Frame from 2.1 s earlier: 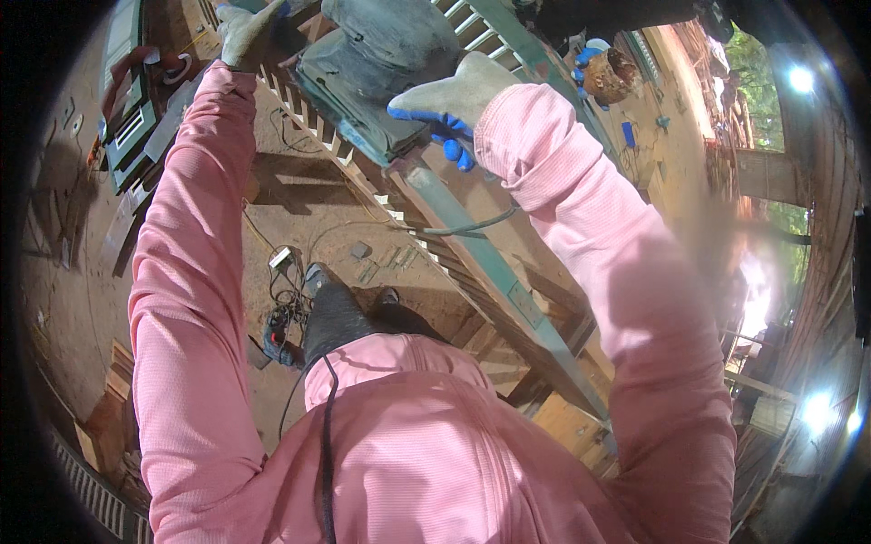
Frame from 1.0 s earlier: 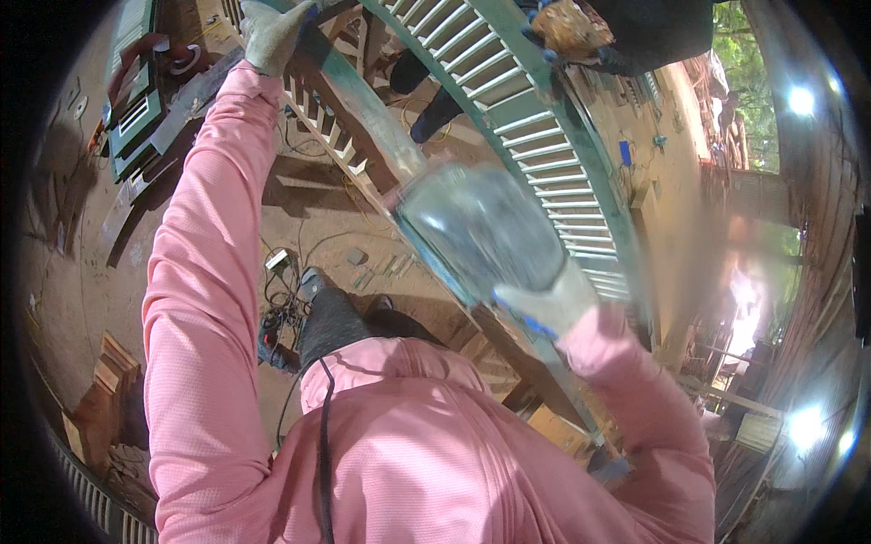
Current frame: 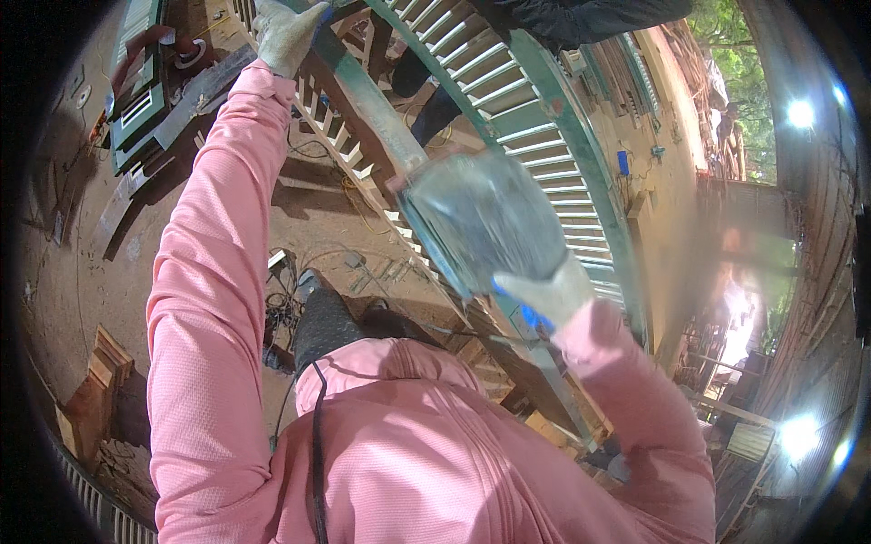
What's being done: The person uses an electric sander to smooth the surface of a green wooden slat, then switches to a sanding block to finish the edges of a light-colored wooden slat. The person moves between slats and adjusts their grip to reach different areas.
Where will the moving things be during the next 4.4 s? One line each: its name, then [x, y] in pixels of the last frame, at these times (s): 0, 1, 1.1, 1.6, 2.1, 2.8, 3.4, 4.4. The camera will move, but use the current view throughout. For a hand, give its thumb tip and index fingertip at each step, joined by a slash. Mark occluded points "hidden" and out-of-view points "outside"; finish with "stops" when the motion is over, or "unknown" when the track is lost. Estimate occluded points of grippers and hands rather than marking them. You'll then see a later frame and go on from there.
grey-green electric sander: [482, 224] [395, 94] [394, 80] [395, 70] [397, 69] [435, 114] [447, 152] [391, 66]
sanded wooden louvered shutter with green edge: [401, 234] [422, 239] [417, 229] [416, 223] [417, 228] [424, 245] [408, 233] [380, 175]
left hand: [327, 18]/[281, 8] [309, 9]/[275, 1] [315, 7]/outside [322, 5]/[290, 6] [315, 4]/[290, 10] [313, 6]/[287, 7] [323, 10]/[271, 8] [320, 5]/[255, 11]
right hand: [498, 278]/[507, 236] [400, 145]/[435, 132] [398, 127]/[435, 126] [398, 115]/[431, 126] [397, 118]/[428, 124] [437, 167]/[466, 170] [464, 209]/[484, 190] [405, 112]/[407, 105]

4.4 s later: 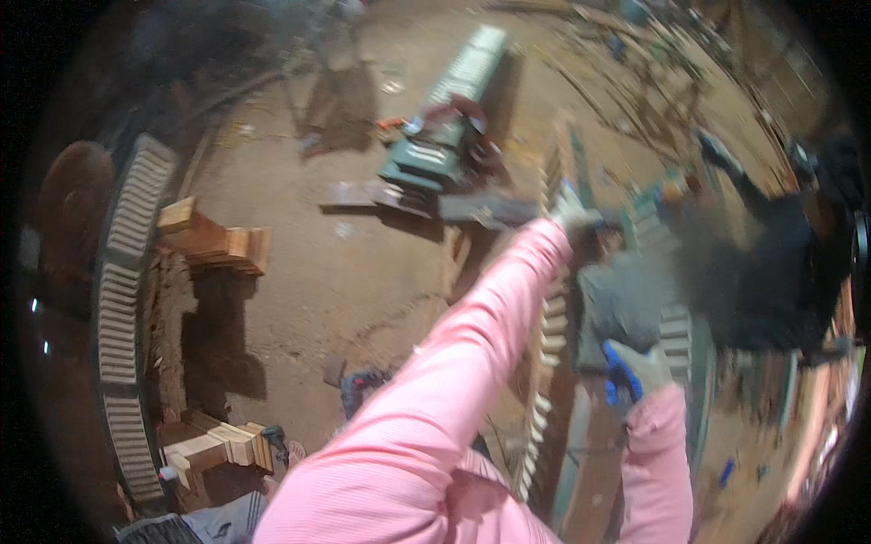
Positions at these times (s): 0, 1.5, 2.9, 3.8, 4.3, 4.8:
grey-green electric sander: [621, 310] [610, 315] [616, 247] [610, 246] [625, 279] [607, 187]
sanded wooden louvered shutter with green edge: [558, 367] [564, 313] [560, 302] [558, 307] [568, 318] [563, 314]
left hand: [603, 219]/[563, 183] [595, 171]/[567, 126] [592, 160]/[562, 119] [589, 158]/[562, 116] [599, 161]/[571, 120] [598, 156]/[576, 130]
right hand: [609, 345]/[612, 340] [593, 354]/[604, 354] [613, 281]/[619, 289] [610, 283]/[620, 281] [617, 312]/[632, 306] [607, 215]/[611, 232]

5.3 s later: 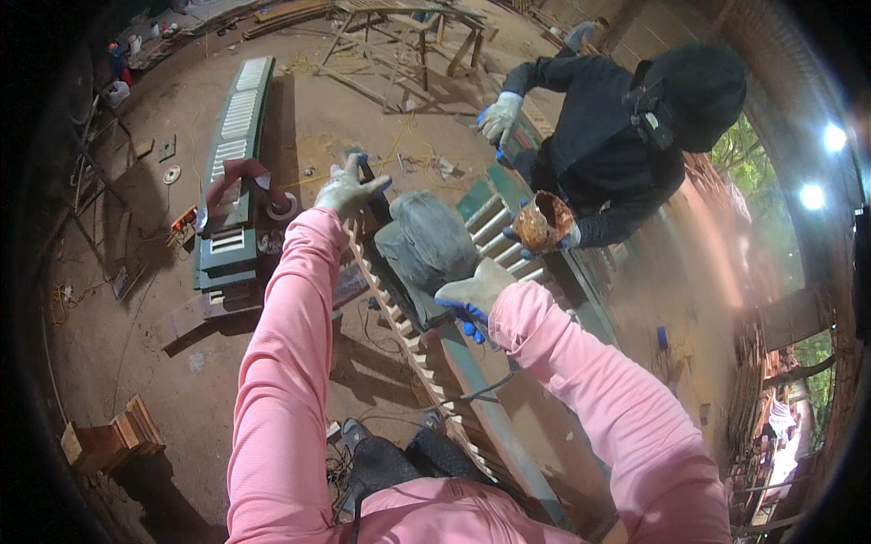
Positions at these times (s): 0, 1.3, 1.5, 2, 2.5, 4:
grey-green electric sander: [427, 253] [485, 334] [452, 273] [439, 265] [488, 327] [538, 442]
sanded wooden louvered shutter with green edge: [438, 367] [450, 378] [450, 375] [442, 383] [448, 407] [443, 389]
left hand: [389, 187]/[358, 158] [391, 173]/[357, 137] [375, 167]/[347, 131] [375, 168]/[353, 143] [378, 167]/[345, 138] [372, 164]/[353, 142]
right hand: [439, 301]/[454, 303] [497, 382]/[502, 362] [466, 313]/[471, 315] [447, 299]/[454, 310] [496, 374]/[505, 376] [545, 487]/[550, 454]

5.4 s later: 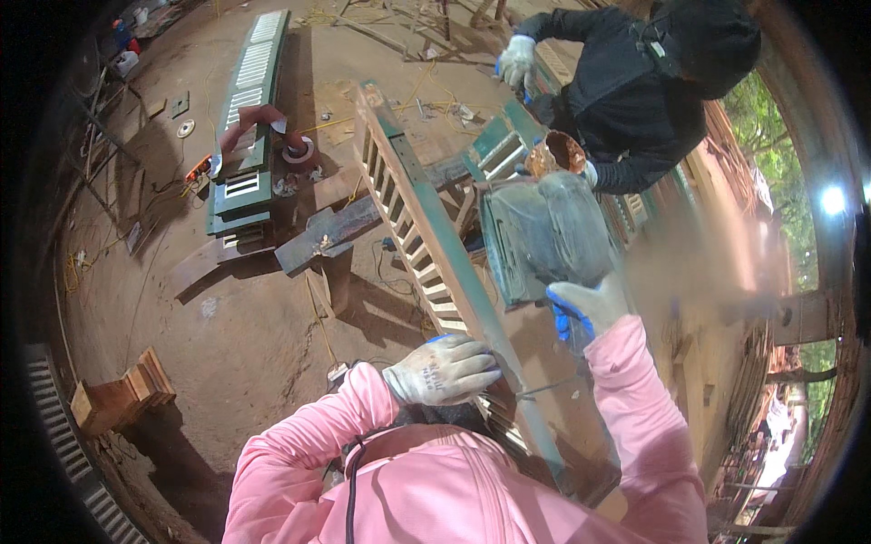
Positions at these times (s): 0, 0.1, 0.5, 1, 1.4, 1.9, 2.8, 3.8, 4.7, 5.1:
grey-green electric sander: [544, 237] [527, 206] [446, 148] [408, 104] [391, 109] [388, 97] [384, 78] [389, 69] [401, 91] [399, 96]
sanded wooden louvered shutter with green edge: [455, 306] [450, 294] [441, 278] [447, 276] [447, 283] [452, 290] [447, 278] [441, 265] [444, 271] [437, 268]
left hand: [477, 384]/[495, 370] [483, 368]/[501, 349] [496, 313]/[496, 305] [475, 260]/[465, 256] [470, 244]/[464, 242] [464, 223]/[457, 212] [477, 246]/[469, 248] [476, 227]/[467, 232] [471, 232]/[469, 231] [470, 221]/[461, 225]
right hand: [553, 287]/[556, 292] [537, 253]/[542, 260] [450, 172]/[472, 167] [415, 122]/[428, 130] [401, 108]/[403, 112] [432, 105]/[426, 102] [393, 88]/[409, 97] [392, 84]/[409, 93] [409, 106]/[432, 114] [410, 117]/[431, 113]

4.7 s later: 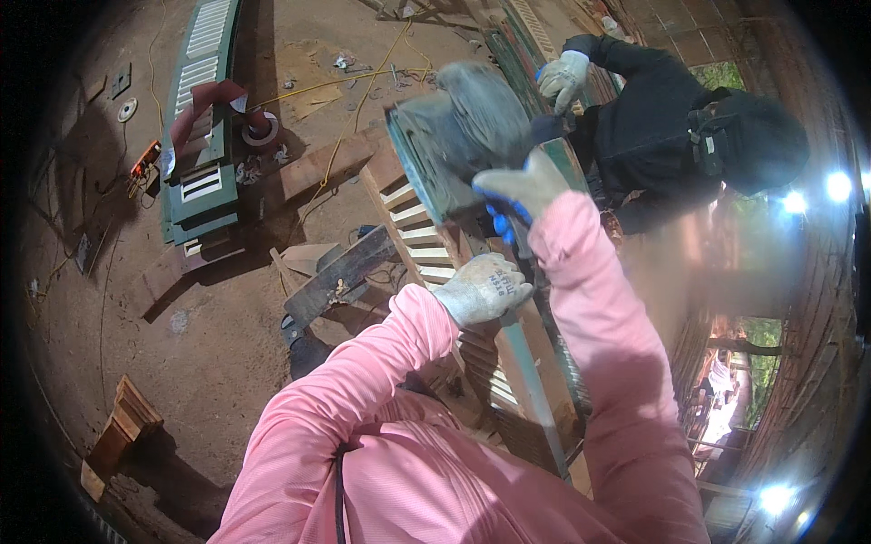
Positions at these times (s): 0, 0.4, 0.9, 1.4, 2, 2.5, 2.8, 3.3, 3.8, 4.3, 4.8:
grey-green electric sander: [459, 140] [450, 141] [459, 115] [414, 74] [457, 142] [478, 151] [448, 110] [449, 124] [450, 119] [445, 130] [428, 65]
left hand: [515, 300]/[511, 296] [519, 296]/[506, 293] [514, 291]/[505, 292] [516, 290]/[505, 289] [515, 295]/[512, 291] [526, 297]/[515, 294] [518, 294]/[507, 293] [516, 290]/[501, 288] [512, 288]/[504, 286] [509, 292]/[494, 289] [525, 285]/[511, 287]
right hand: [478, 174]/[491, 174] [471, 181]/[485, 167] [474, 149]/[483, 163] [424, 99]/[438, 109] [478, 189]/[484, 162] [495, 189]/[510, 187] [463, 153]/[482, 161] [465, 163]/[480, 173] [467, 155]/[477, 169] [457, 180]/[479, 184] [438, 88]/[451, 102]

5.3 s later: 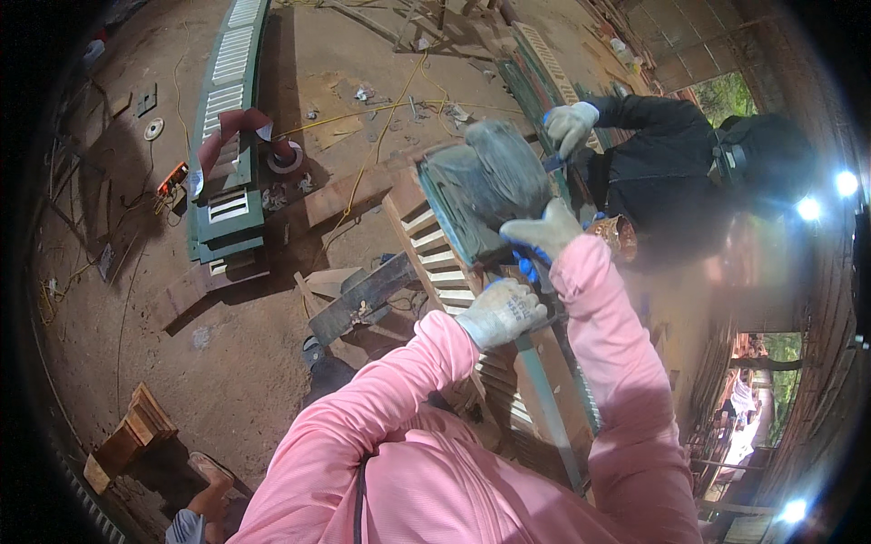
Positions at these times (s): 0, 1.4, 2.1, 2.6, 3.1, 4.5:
grey-green electric sander: [486, 188] [610, 452] [457, 512] [456, 518] [428, 527] [305, 528]
sanded wooden louvered shutter with green edge: [506, 359] [510, 376] [516, 373] [543, 385] [500, 419] [503, 390]
left hand: [526, 319]/[528, 316] [528, 359]/[526, 341] [543, 401]/[542, 375] [574, 347]/[559, 329] [489, 302]/[491, 299] [539, 352]/[542, 341]
right hand: [503, 229]/[525, 216] [603, 463]/[627, 431] [446, 529]/[453, 523] [444, 530]/[443, 528] [415, 540]/[412, 542] [302, 536]/[302, 538]

